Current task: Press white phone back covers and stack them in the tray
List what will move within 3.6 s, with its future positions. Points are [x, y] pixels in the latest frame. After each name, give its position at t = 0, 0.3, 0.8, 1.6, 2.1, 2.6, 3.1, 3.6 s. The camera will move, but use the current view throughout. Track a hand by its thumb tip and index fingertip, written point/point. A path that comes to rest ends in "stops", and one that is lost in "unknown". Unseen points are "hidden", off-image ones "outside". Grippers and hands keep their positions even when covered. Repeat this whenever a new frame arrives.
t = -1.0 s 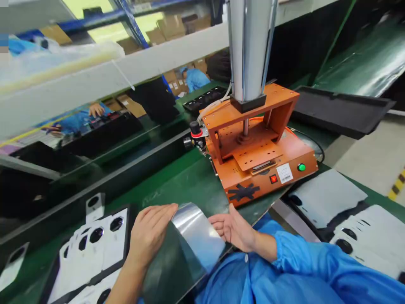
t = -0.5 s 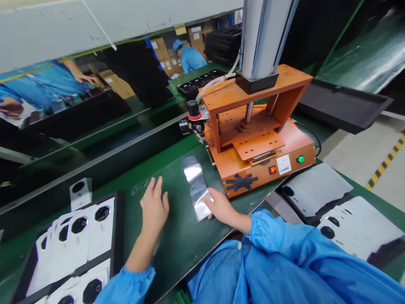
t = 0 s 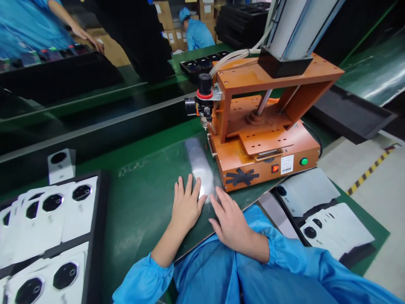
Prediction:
left hand: [203, 194]/[199, 178] [205, 183]/[200, 171] [208, 185]/[203, 173] [193, 226]/[184, 205] [186, 219]/[185, 207] [193, 215]/[191, 204] [190, 212]/[192, 208] [194, 212]/[196, 203]
right hand: [212, 214]/[210, 192] [217, 215]/[210, 202] [211, 223]/[208, 207] [211, 221]/[207, 216] [192, 216]/[188, 212] [197, 213]/[198, 211] [194, 210]/[193, 207] [216, 234]/[213, 234]

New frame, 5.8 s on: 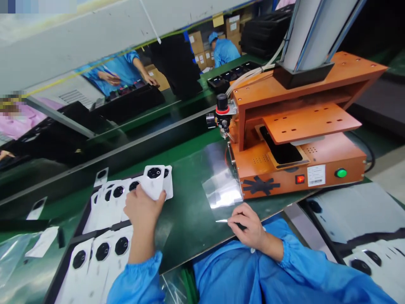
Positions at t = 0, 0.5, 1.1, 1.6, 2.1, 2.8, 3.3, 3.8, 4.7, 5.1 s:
white phone back cover: [153, 182] [196, 219] [201, 218] [201, 218] [200, 217] [205, 220] [342, 181] [330, 157] [292, 153] [300, 161]
white phone back cover: hidden hidden hidden hidden hidden [274, 148] [289, 154] [285, 160] [289, 221] [292, 213]
left hand: [166, 192]/[144, 187] [193, 238]/[181, 220] [215, 241]/[207, 227] [216, 241]/[207, 227] [215, 241]/[207, 227] [208, 246]/[210, 233] [288, 148]/[270, 153] [269, 157]/[255, 137] [254, 218]/[257, 220] [252, 209]/[257, 208]
right hand: [232, 222]/[229, 224] [205, 202]/[205, 205] [193, 205]/[194, 208] [195, 202]/[197, 206] [195, 201]/[198, 204] [219, 241]/[212, 234] [364, 217]/[351, 202] [337, 175]/[324, 165] [293, 172]/[284, 166] [344, 194]/[338, 175]

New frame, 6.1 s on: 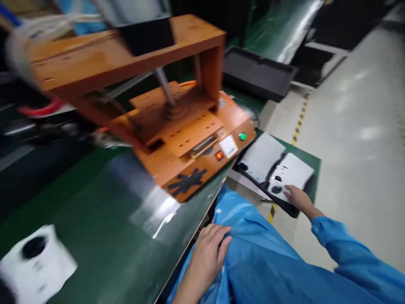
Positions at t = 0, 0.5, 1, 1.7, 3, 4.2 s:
white phone back cover: hidden outside outside outside hidden [124, 274]
left hand: [228, 240]/[231, 231] [151, 233]/[139, 223] [149, 244]/[140, 238] [161, 240]/[143, 228] unknown
right hand: [283, 192]/[282, 189] [220, 213]/[212, 214] [158, 235]/[151, 236] [164, 238]/[163, 237] [181, 226]/[176, 229] [117, 253]/[122, 254]

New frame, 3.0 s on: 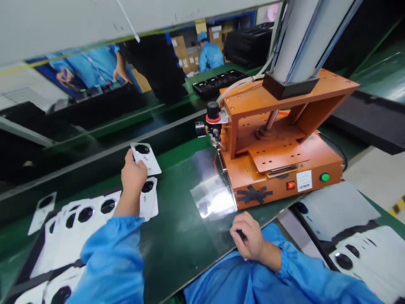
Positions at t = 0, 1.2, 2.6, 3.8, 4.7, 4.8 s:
white phone back cover: hidden [191, 239] [208, 238] [362, 212] stops
right hand: [236, 233]/[233, 233] [187, 221]/[188, 224] [233, 251]/[221, 248] [368, 243]/[351, 230] [366, 239]/[354, 227] [366, 239]/[354, 227]

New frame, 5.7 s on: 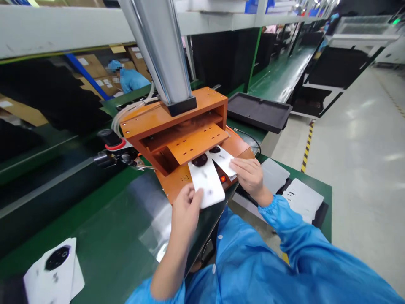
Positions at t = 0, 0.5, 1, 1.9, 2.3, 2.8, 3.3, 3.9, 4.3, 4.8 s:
white phone back cover: [206, 180] [205, 239] [213, 218] [263, 203] [289, 219] [282, 214] stops
white phone back cover: [225, 161] [201, 160] [207, 167] [207, 167] [207, 167] hidden hidden hidden hidden hidden
left hand: [202, 187]/[202, 186] [192, 254]/[198, 258] [198, 235]/[200, 233] [225, 245]/[225, 226] [228, 269]/[232, 258] [152, 250]/[151, 242] [143, 238]/[141, 234] [155, 240]/[142, 226] [100, 220]/[95, 216] unknown
right hand: [236, 169]/[228, 166] [207, 163]/[202, 163] [242, 169]/[233, 160] [262, 208]/[260, 208] [293, 223]/[294, 219] [233, 231]/[229, 230] [143, 234]/[143, 232] [169, 250]/[164, 251] [183, 244]/[177, 248] [185, 243]/[176, 249]

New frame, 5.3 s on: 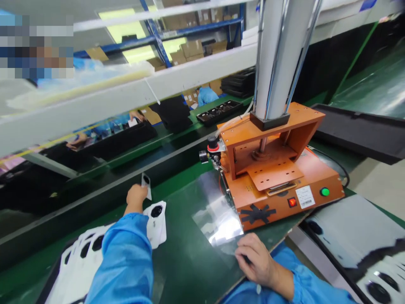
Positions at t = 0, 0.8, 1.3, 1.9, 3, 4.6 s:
white phone back cover: hidden [206, 260] [204, 259] [205, 259] [238, 260] [340, 221]
right hand: [242, 256]/[236, 255] [206, 234]/[207, 236] [200, 243]/[200, 248] [200, 237]/[202, 240] [260, 273]/[250, 266] [370, 253]/[355, 242]

